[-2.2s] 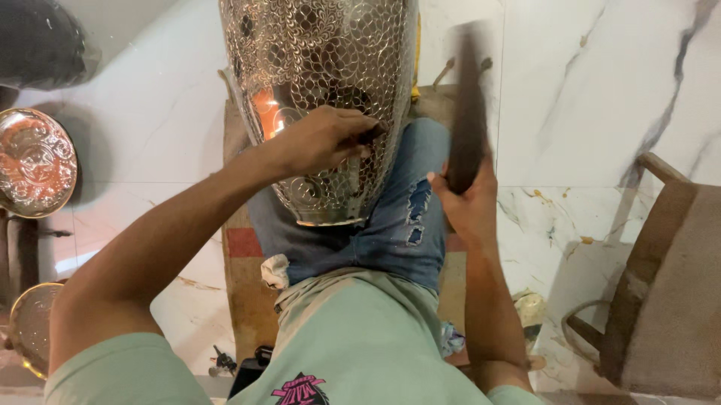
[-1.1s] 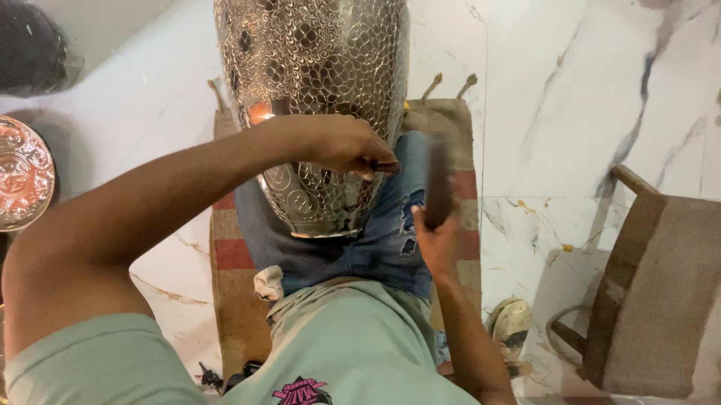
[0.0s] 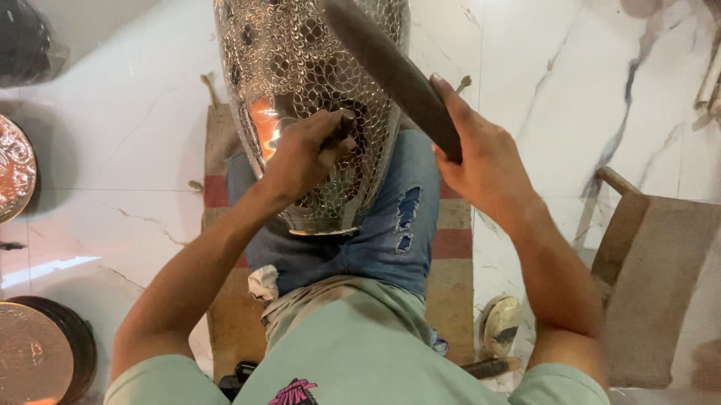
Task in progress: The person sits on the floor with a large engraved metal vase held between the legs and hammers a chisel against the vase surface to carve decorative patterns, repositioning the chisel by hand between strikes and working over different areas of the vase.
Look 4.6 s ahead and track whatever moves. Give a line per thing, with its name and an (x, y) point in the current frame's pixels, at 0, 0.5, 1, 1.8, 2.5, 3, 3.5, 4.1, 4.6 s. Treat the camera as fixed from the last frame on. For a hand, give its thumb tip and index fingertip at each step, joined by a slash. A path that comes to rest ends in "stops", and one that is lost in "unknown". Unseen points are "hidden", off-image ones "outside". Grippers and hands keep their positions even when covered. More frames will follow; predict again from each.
large engraved metal vase: (313, 83) (313, 83) (313, 83) (313, 83) (324, 81) (336, 85) (327, 74) (323, 82) (323, 82)
small dark metal chisel: (342, 126) (350, 120) (204, 148) (221, 187) hidden hidden hidden (218, 190) (231, 215)
long dark wooden mallet stick: (408, 90) (412, 117) (373, 198) (461, 167) hidden hidden hidden hidden (454, 206)
left hand: (349, 143)/(349, 120) (352, 141)/(357, 116) (213, 143)/(201, 135) (222, 174)/(225, 173) (279, 90)/(297, 106) (280, 134)/(298, 156) (244, 109)/(274, 135) (235, 179)/(236, 185) (241, 201)/(235, 197)
right hand: (438, 154)/(427, 91) (441, 172)/(436, 112) (377, 235)/(393, 189) (445, 192)/(471, 167) (447, 98)/(434, 116) (439, 112)/(426, 110) (439, 109)/(421, 109) (445, 136)/(440, 140) (449, 188)/(455, 176)

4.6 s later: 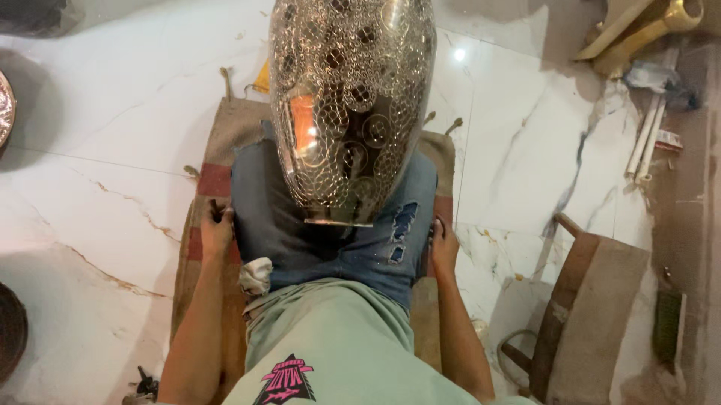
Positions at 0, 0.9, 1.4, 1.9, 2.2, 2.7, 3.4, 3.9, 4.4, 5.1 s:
small dark metal chisel: (215, 210) (375, 176) (381, 186) (382, 208) (388, 189) (387, 200) (343, 173) (385, 172) (389, 177) hidden
long dark wooden mallet stick: (435, 231) (462, 195) (423, 205) (401, 226) (440, 245) (436, 254) (386, 163) (440, 191) (482, 197) (410, 188)
left hand: (229, 197)/(221, 193) (364, 190)/(384, 168) (369, 199)/(392, 183) (364, 213)/(386, 214) (374, 203)/(399, 193) (369, 209)/(394, 204) (349, 185)/(351, 167) (376, 188)/(397, 164) (376, 192)/(399, 172) (350, 183)/(340, 169)
right hand: (433, 214)/(438, 205) (432, 248)/(479, 226) (402, 249)/(436, 222) (379, 264)/(411, 252) (387, 265)/(412, 254) (391, 269)/(388, 268) (409, 235)/(431, 190) (438, 237)/(454, 188) (439, 234)/(489, 205) (435, 192)/(372, 159)

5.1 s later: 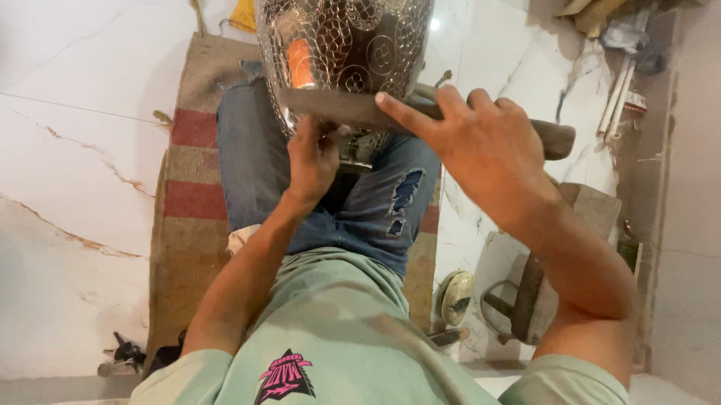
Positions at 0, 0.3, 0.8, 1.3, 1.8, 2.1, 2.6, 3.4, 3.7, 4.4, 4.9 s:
small dark metal chisel: hidden hidden hidden (190, 111) (223, 86) (370, 64) (391, 94) (359, 61) (381, 78) (383, 130) (376, 82)
long dark wooden mallet stick: (417, 117) (360, 133) (404, 121) (419, 98) (409, 180) (421, 144) (450, 156) (427, 79) (411, 106) (422, 194) (455, 101)
left hand: (342, 128)/(333, 112) (334, 129)/(323, 125) (330, 127)/(320, 119) (198, 103)/(180, 99) (245, 88)/(227, 78) (374, 86)/(384, 50) (379, 110)/(395, 99) (365, 85)/(368, 59) (375, 95)/(389, 69) (366, 136)/(388, 138) (369, 100)/(377, 80)
right hand: (441, 125)/(380, 81) (417, 134)/(338, 113) (422, 119)/(347, 97) (432, 159)/(454, 102) (395, 195)/(417, 172) (389, 178)/(414, 158) (407, 170)/(436, 150) (434, 115)/(455, 53) (410, 150)/(439, 100) (376, 198)/(402, 188) (425, 144)/(466, 98)

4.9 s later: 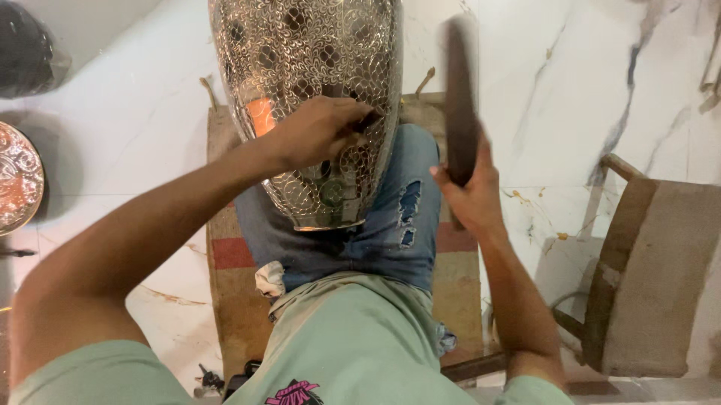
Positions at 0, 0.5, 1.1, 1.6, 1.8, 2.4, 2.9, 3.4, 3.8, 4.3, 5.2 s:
small dark metal chisel: (367, 120) (307, 123) (365, 117) (384, 152) (383, 155) (332, 124) (304, 134) (347, 120) (363, 129) (381, 154) (304, 139)
long dark wooden mallet stick: (460, 118) (398, 101) (497, 117) (449, 194) (453, 205) (435, 128) (381, 99) (420, 123) (425, 139) (458, 181) (365, 100)
left hand: (364, 140)/(369, 118) (329, 133)/(317, 119) (362, 140)/(373, 112) (366, 169)/(384, 156) (366, 172)/(385, 159) (344, 141)/(339, 120) (324, 140)/(314, 125) (351, 142)/(355, 104) (360, 155)/(370, 126) (367, 176)/(384, 161) (323, 150)/(313, 133)
right hand: (436, 170)/(471, 114) (432, 122)/(381, 68) (444, 157)/(478, 108) (410, 224)/(440, 203) (399, 224)/(429, 208) (445, 142)/(424, 80) (437, 131)/(377, 77) (434, 158)/(428, 96) (439, 165)/(471, 107) (411, 223)/(438, 200) (428, 135)/(359, 96)

